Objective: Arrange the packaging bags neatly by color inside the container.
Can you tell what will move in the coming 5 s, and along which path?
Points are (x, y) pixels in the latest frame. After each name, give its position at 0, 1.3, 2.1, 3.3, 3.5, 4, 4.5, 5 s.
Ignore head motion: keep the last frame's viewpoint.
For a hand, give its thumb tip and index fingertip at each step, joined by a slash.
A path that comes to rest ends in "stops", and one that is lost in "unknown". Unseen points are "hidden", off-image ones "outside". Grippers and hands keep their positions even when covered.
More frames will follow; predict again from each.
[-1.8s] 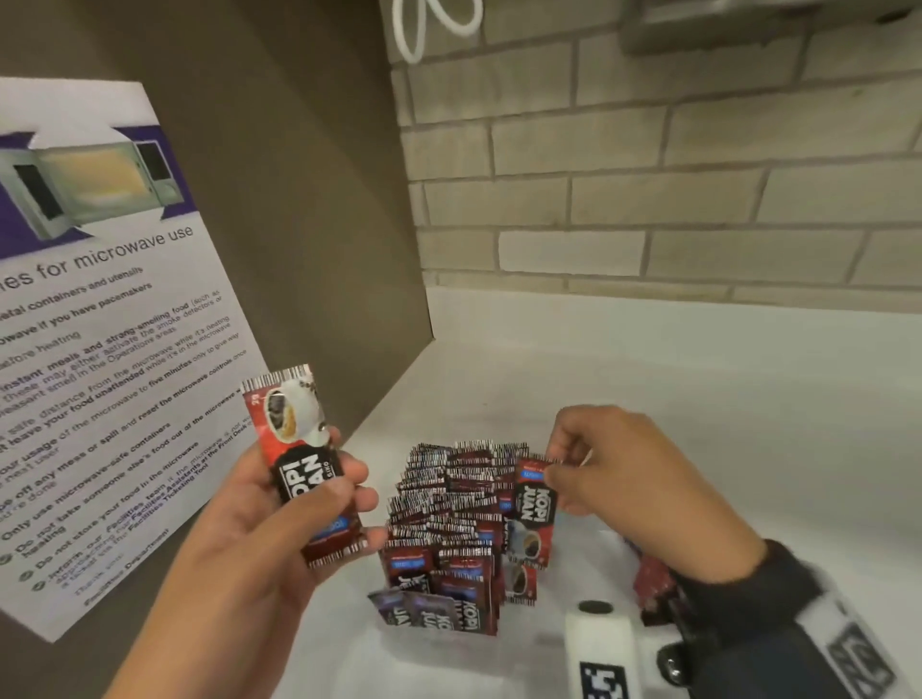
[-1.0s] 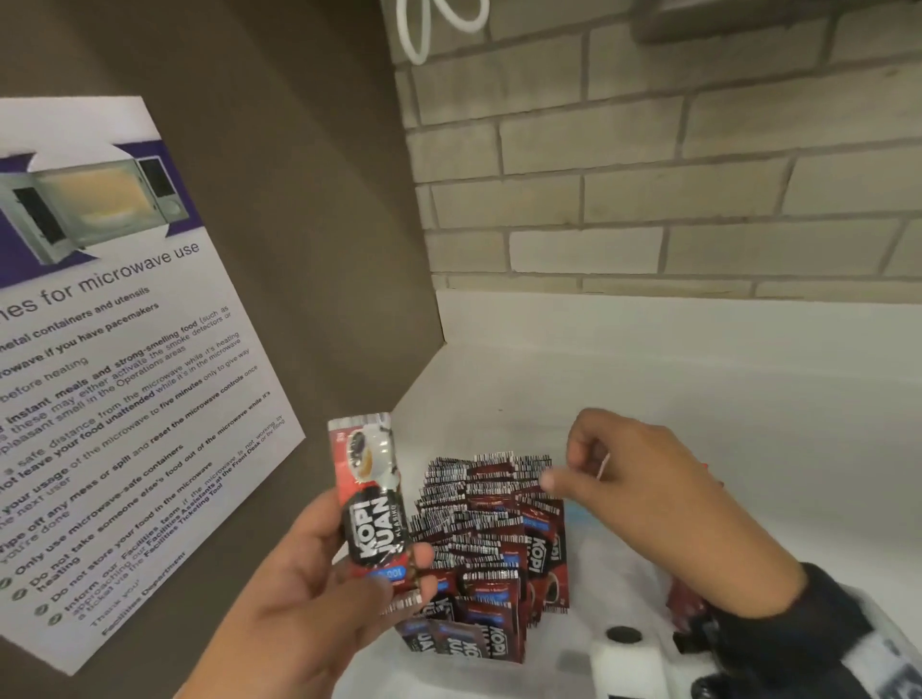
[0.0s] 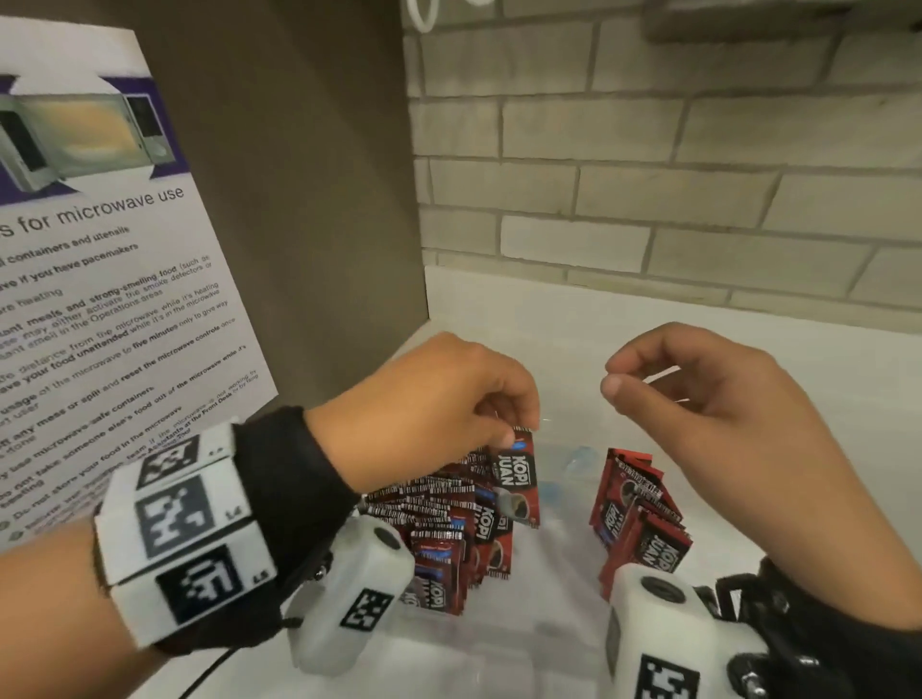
red and black coffee sachet: (516, 476) (490, 536) (490, 511) (475, 524) (475, 524) (475, 524) (475, 524) hidden
bunch of red and black coffee sachets: (638, 519) (638, 519) (638, 519) (638, 519) (638, 519) (620, 546) (614, 571) (420, 617)
left hand: (522, 436)/(543, 428) (367, 692)/(367, 487) (379, 648)/(398, 510) (362, 683)/(384, 505) (306, 661)/(342, 509) (264, 561)/(285, 443) (254, 537)/(275, 451) (315, 577)/(447, 444)
right hand: (600, 374)/(607, 382) (491, 570)/(515, 511) (473, 529)/(484, 504) (484, 573)/(478, 566) (479, 573)/(472, 559) (626, 548)/(581, 443) (618, 515)/(584, 517) (448, 482)/(388, 472)

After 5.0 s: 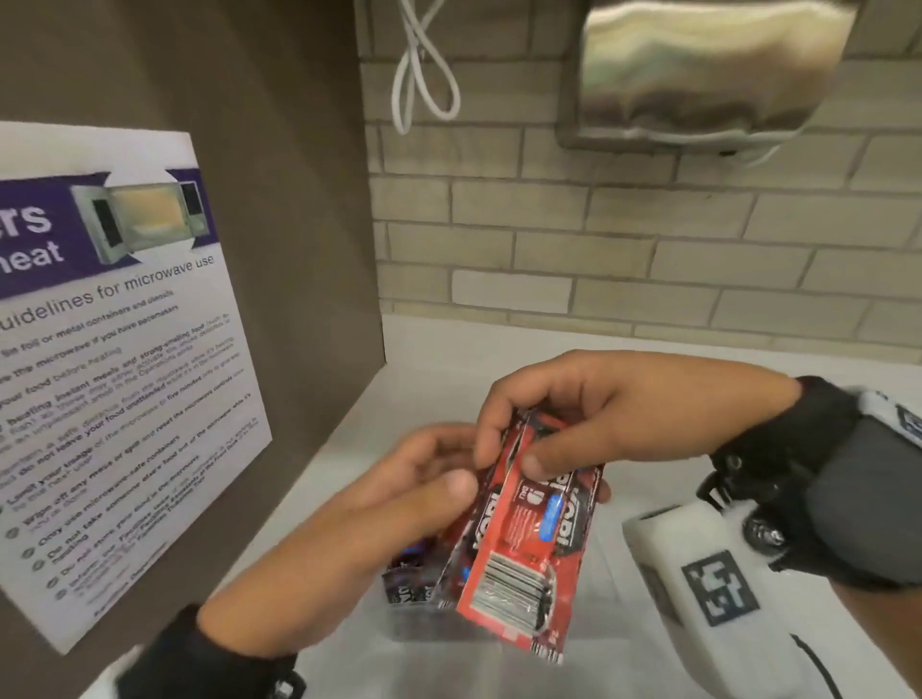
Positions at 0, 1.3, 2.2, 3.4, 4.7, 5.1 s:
bunch of red and black coffee sachets: (521, 533) (370, 454) (350, 449) (382, 460) (369, 444) (368, 454)
small stack of red and black coffee sachets: hidden hidden (452, 467) (511, 408) (504, 449) (457, 440)
left hand: (481, 499)/(499, 435) (421, 477)/(413, 425) (405, 469)/(399, 419) (437, 496)/(429, 445) (415, 463)/(407, 411) (415, 492)/(404, 429)
right hand: (511, 456)/(475, 452) (471, 469)/(426, 494) (423, 483)/(423, 462) (497, 392)/(470, 379) (483, 453)/(458, 430) (444, 449)/(428, 437)

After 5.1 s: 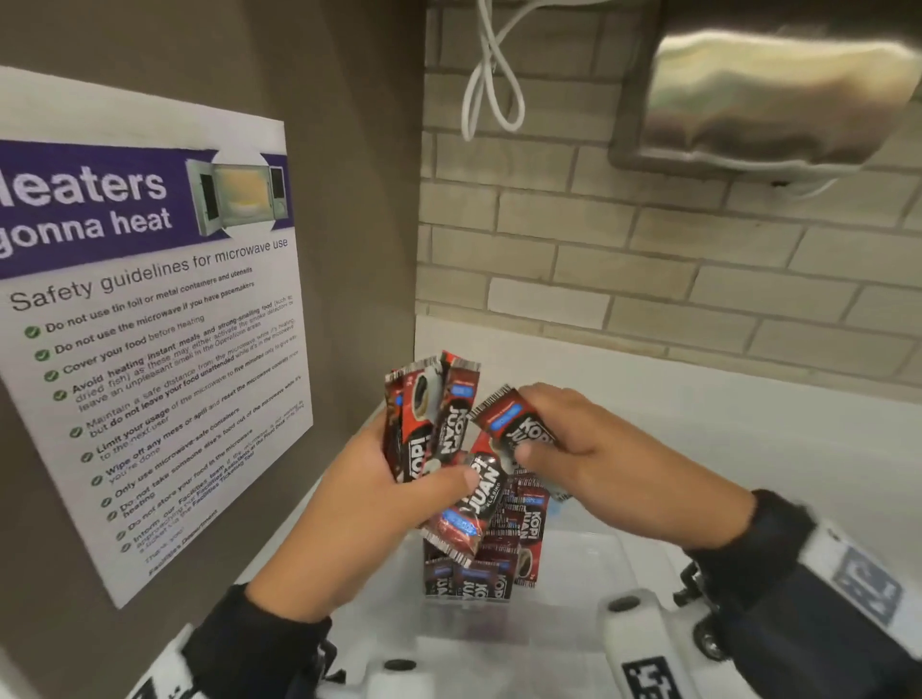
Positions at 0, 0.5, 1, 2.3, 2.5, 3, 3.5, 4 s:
bunch of red and black coffee sachets: (436, 440) (386, 386) (428, 418) (462, 439) (457, 441) (432, 446) (438, 448) (429, 450)
small stack of red and black coffee sachets: (519, 435) (563, 461) (551, 476) (538, 441) (541, 433) (522, 418) (531, 416) (520, 419)
left hand: (480, 481)/(465, 421) (455, 427)/(431, 408) (491, 440)/(482, 426) (507, 473)/(500, 438) (511, 465)/(504, 432) (468, 427)/(481, 412) (478, 429)/(492, 417) (472, 418)/(483, 408)
right hand: (508, 442)/(487, 431) (540, 448)/(519, 429) (538, 482)/(516, 424) (554, 386)/(528, 333) (556, 377)/(526, 347) (555, 388)/(497, 341) (549, 395)/(531, 373) (532, 376)/(512, 370)

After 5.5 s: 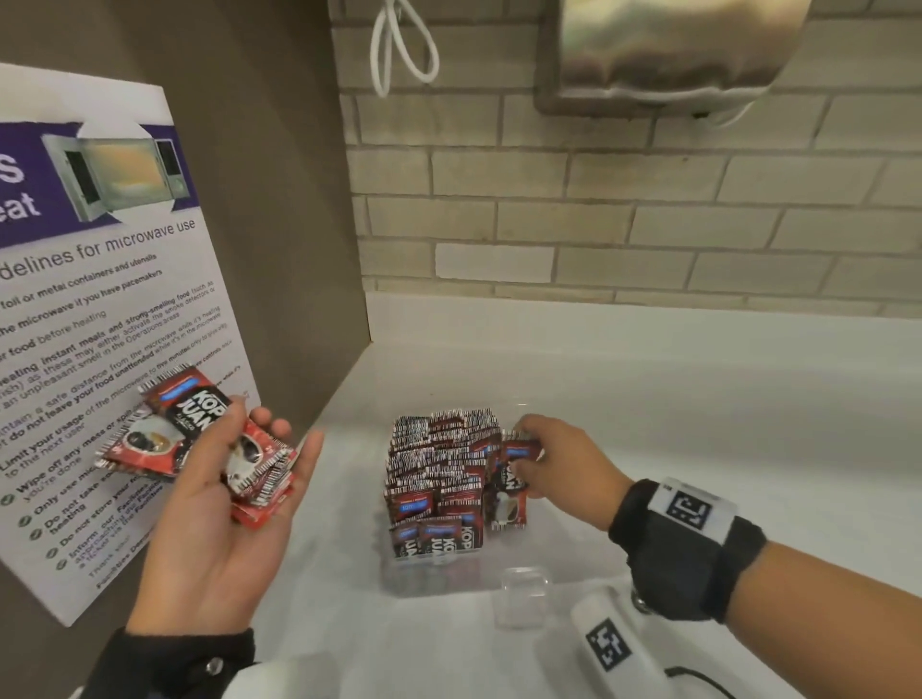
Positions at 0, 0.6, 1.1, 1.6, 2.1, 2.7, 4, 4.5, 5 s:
bunch of red and black coffee sachets: (202, 444) (206, 458) (216, 458) (234, 455) (255, 456) (251, 457) (409, 472) (408, 467) (403, 472)
small stack of red and black coffee sachets: (510, 480) (504, 485) (497, 486) (496, 498) (497, 491) (491, 495) hidden hidden hidden
pair of red and black coffee sachets: hidden hidden hidden hidden hidden hidden (471, 433) (520, 408) (515, 435)
left hand: (241, 399)/(242, 405) (244, 415)/(247, 428) (255, 420)/(261, 428) (275, 424)/(276, 423) (295, 430)/(303, 429) (291, 429)/(296, 429) (441, 479)/(459, 433) (441, 483)/(458, 439) (480, 525)/(469, 465)
right hand: (522, 461)/(513, 455) (495, 539)/(492, 492) (487, 537)/(474, 510) (502, 532)/(494, 512) (488, 545)/(472, 500) (494, 543)/(479, 515) (449, 414)/(439, 394) (483, 390)/(492, 369) (478, 412)/(483, 391)

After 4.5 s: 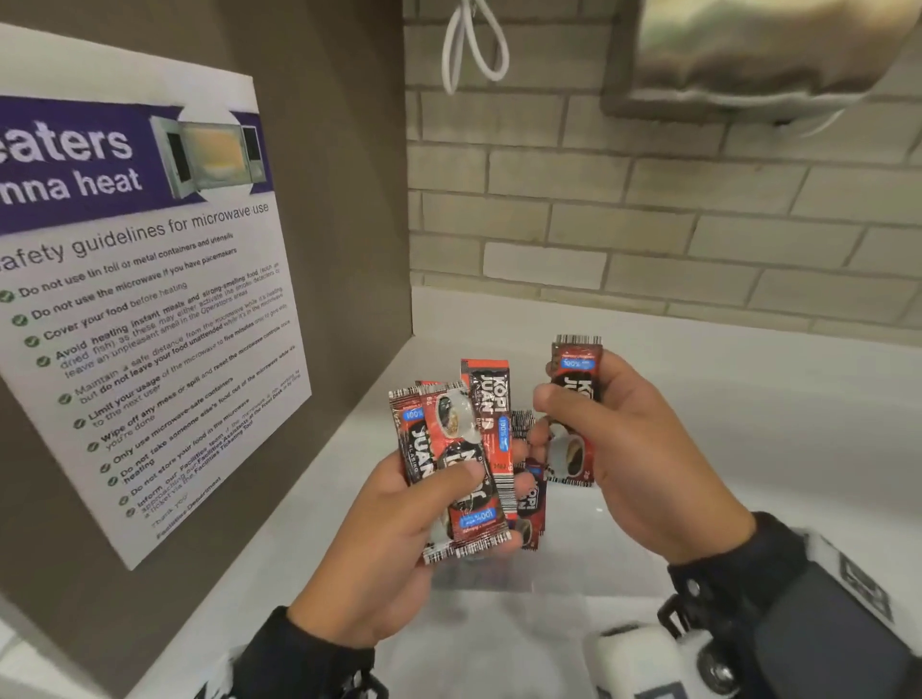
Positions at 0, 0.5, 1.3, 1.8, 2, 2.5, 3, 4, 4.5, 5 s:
bunch of red and black coffee sachets: (454, 458) (449, 463) (447, 425) (477, 428) (472, 417) (466, 399) (342, 377) (401, 421) (476, 443) (479, 441)
pair of red and black coffee sachets: (573, 411) (566, 439) (593, 427) (564, 403) (549, 407) (537, 405) (550, 497) (537, 508) stops
pair of red and black coffee sachets: hidden hidden hidden hidden hidden hidden hidden hidden (511, 432) (603, 381)
left hand: (487, 478)/(505, 437) (523, 525)/(515, 463) (492, 426)/(498, 419) (545, 456)/(520, 426) (536, 435)/(515, 411) (519, 431)/(504, 404) (407, 388)/(390, 369) (361, 376)/(442, 402) (518, 446)/(544, 435) (508, 440)/(532, 416)
right hand: (533, 390)/(544, 370) (527, 411)/(532, 391) (556, 445)/(541, 396) (548, 410)/(514, 390) (519, 416)/(499, 379) (551, 374)/(554, 364) (573, 471)/(579, 462) (557, 432)/(574, 416) (505, 404)/(502, 362) (572, 350)/(542, 345)

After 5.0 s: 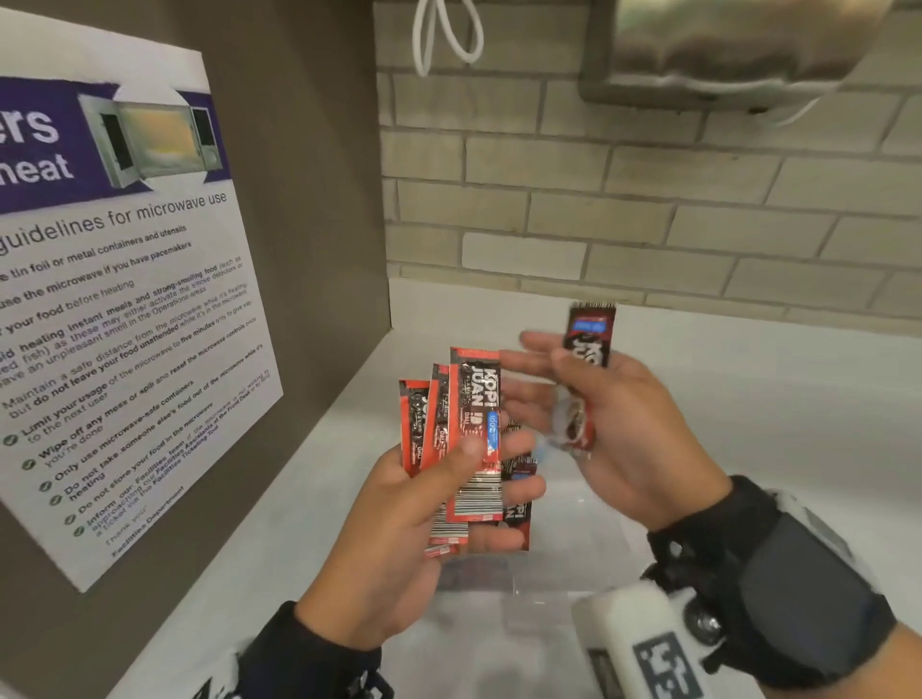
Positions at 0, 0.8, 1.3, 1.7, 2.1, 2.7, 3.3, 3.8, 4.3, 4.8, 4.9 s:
bunch of red and black coffee sachets: (454, 444) (435, 428) (381, 393) (385, 376) (433, 388) (442, 334) (336, 326) (332, 367) (389, 430) (418, 448) (412, 442)
pair of red and black coffee sachets: (582, 378) (539, 421) (528, 432) (500, 453) (509, 460) (528, 426) (553, 466) (518, 508) stops
red and black coffee sachet: hidden hidden hidden hidden hidden hidden hidden hidden (400, 425) (492, 377) (495, 364)
left hand: (484, 443)/(509, 416) (487, 450)/(487, 421) (440, 418)/(437, 421) (471, 390)/(441, 379) (491, 410)/(479, 397) (498, 355)/(501, 340) (420, 348)/(395, 335) (403, 393)/(388, 376) (407, 444)/(463, 403) (454, 396)/(499, 411) (430, 385)/(485, 397)
right hand: (550, 347)/(520, 342) (513, 427)/(480, 431) (487, 487)/(484, 469) (468, 473)/(434, 457) (515, 389)/(432, 416) (499, 361)/(489, 353) (569, 427)/(549, 425) (523, 488)/(529, 443) (532, 467)/(550, 428) (491, 380)/(504, 371) (504, 376)/(521, 362)

